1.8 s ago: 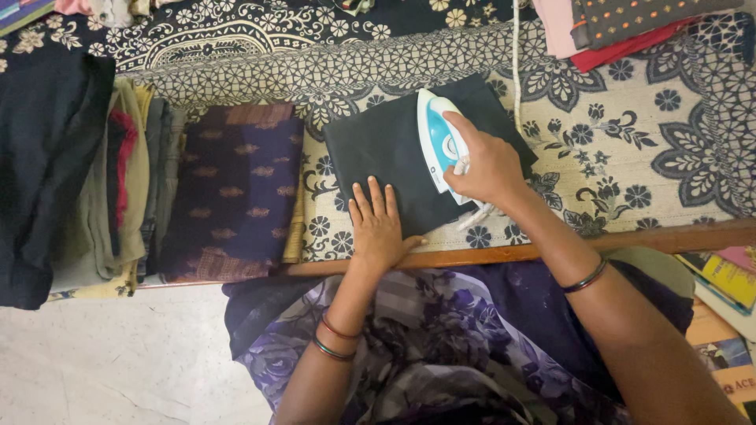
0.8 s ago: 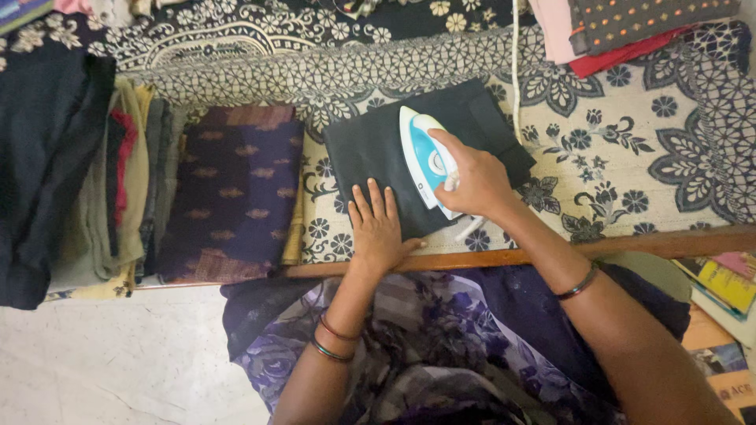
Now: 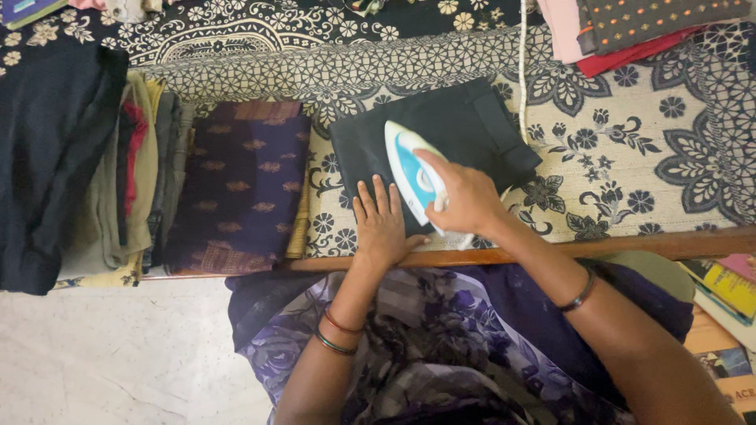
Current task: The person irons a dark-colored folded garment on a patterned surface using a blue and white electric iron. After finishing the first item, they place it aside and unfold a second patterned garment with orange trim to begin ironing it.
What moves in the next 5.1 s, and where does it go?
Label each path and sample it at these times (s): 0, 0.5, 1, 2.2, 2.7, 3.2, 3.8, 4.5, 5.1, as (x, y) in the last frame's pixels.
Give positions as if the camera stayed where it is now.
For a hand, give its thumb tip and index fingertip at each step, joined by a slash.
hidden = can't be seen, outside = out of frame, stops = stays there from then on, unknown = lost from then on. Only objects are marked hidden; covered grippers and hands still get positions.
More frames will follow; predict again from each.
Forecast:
blue and white electric iron: (417, 172) (411, 167) (416, 169) (384, 189) (389, 180) (394, 166) (394, 164) (401, 166) (406, 157)
left hand: (429, 241)/(388, 183) (427, 242)/(386, 183) (424, 235)/(386, 184) (386, 222)/(360, 172) (389, 228)/(364, 174) (393, 225)/(369, 173) (391, 224)/(377, 186) stops
right hand: (431, 204)/(418, 150) (425, 197)/(411, 145) (431, 198)/(415, 147) (411, 220)/(384, 174) (406, 208)/(387, 159) (411, 191)/(395, 142) (400, 196)/(405, 140) (411, 201)/(401, 147) (421, 189)/(409, 136)

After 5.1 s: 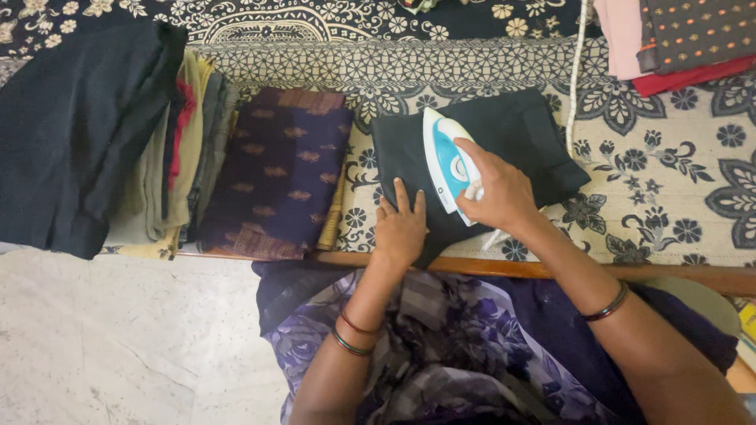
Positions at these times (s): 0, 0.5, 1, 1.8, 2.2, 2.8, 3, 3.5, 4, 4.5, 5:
blue and white electric iron: (452, 162) (459, 170) (461, 174) (459, 175) (459, 182) (467, 183) (466, 170) (479, 174) (489, 183) (492, 185) (486, 174)
right hand: (464, 196)/(459, 140) (474, 200)/(465, 145) (473, 204)/(466, 149) (474, 205)/(466, 150) (470, 214)/(462, 160) (482, 211)/(471, 157) (480, 190)/(471, 141) (496, 193)/(486, 144) (505, 208)/(497, 157) (507, 213)/(498, 160) (501, 198)/(493, 147)

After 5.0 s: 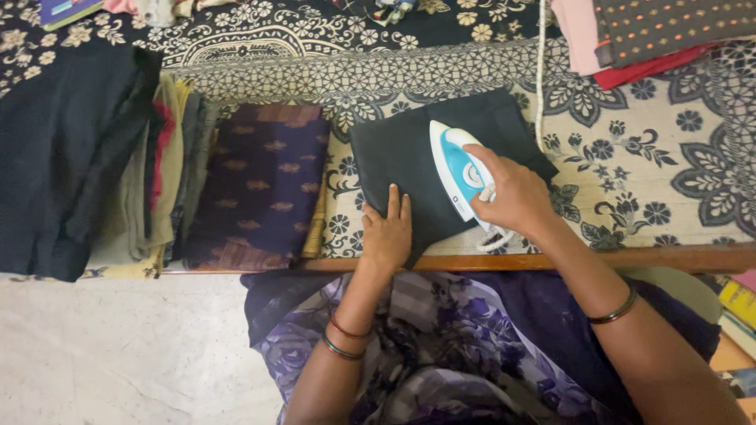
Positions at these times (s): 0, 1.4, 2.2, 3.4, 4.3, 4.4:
blue and white electric iron: (463, 174) (498, 188) (488, 182) (485, 178) stops
right hand: (479, 196)/(467, 147) (518, 212)/(507, 164) (504, 206)/(494, 157) (498, 202)/(490, 157) stops

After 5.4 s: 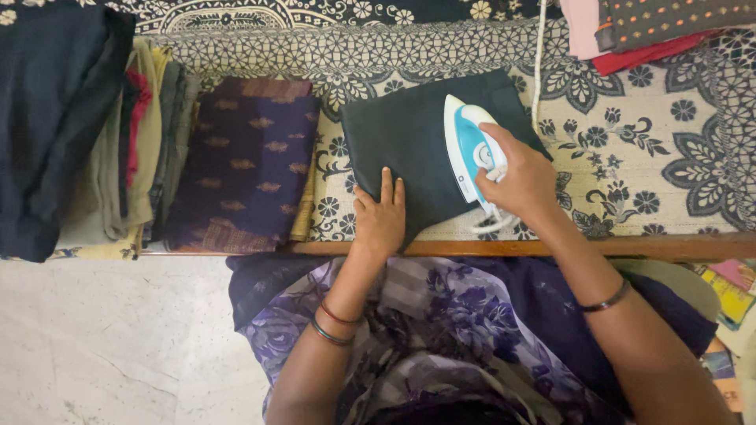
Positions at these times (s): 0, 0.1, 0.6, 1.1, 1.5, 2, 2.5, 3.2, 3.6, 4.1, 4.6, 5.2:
blue and white electric iron: (475, 151) (474, 150) (474, 136) (480, 136) (489, 157) (505, 129) (516, 125) (535, 132) (504, 164) (482, 157) (461, 163) (430, 175)
left hand: (395, 211)/(395, 178) (394, 210)/(395, 178) (394, 212)/(395, 177) (394, 213)/(396, 177) (399, 212)/(396, 177) (403, 210)/(398, 176) (400, 212)/(397, 177) (403, 213)/(400, 179) (382, 184)/(362, 152) (397, 205)/(347, 160) (383, 204)/(350, 169) (386, 214)/(355, 179)
right hand: (480, 169)/(482, 124) (479, 167)/(481, 122) (478, 154)/(483, 106) (487, 156)/(488, 108) (500, 175)/(498, 132) (516, 143)/(516, 99) (529, 133)/(533, 91) (548, 138)/(560, 94) (517, 184)/(515, 139) (493, 178)/(489, 131) (473, 184)/(469, 138) (445, 199)/(436, 154)

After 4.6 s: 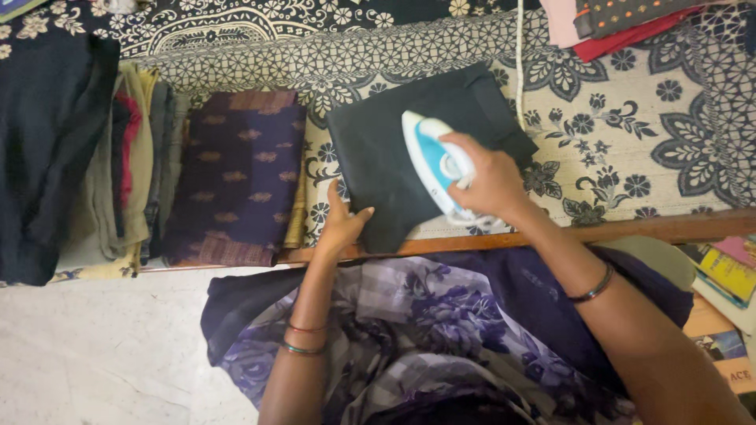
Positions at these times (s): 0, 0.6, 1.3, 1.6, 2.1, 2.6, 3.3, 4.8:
blue and white electric iron: (438, 164) (409, 178) (388, 179) (387, 182) (379, 171) (385, 182) (404, 187) (457, 158)
left hand: (371, 209)/(337, 177) (374, 218)/(341, 187) stops
right hand: (452, 183)/(444, 139) (426, 201)/(413, 157) (400, 196)/(388, 157) (398, 204)/(390, 163) (390, 191)/(381, 151) (396, 200)/(386, 161) (421, 203)/(405, 167) (473, 171)/(466, 131)

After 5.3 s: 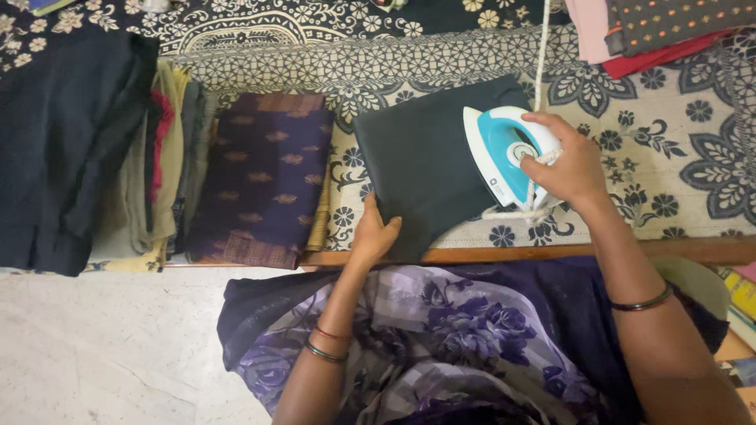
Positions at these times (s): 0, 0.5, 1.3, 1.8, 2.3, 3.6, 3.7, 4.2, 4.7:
blue and white electric iron: (509, 155) (555, 142) (546, 146) (551, 143) (572, 149) (601, 127) (599, 128) (617, 151) (678, 148)
dark folded trousers: (446, 157) (448, 155) (448, 149) (444, 146) (411, 120) (245, 149) (244, 149) (258, 160) (258, 160)
left hand: (397, 219)/(372, 190) (403, 211)/(376, 190) (425, 190)/(406, 151) (437, 182)/(420, 140) (384, 113)/(368, 53) (195, 209)/(208, 207) (198, 203)/(195, 200) (279, 193)/(237, 164) (391, 201)/(365, 154)
right hand: (526, 163)/(527, 120) (560, 147)/(570, 107) (552, 159)/(566, 121) (560, 154)/(572, 117) (574, 159)/(593, 123) (612, 138)/(636, 100) (608, 139)/(630, 102) (618, 163)/(634, 117) (674, 159)/(697, 118)

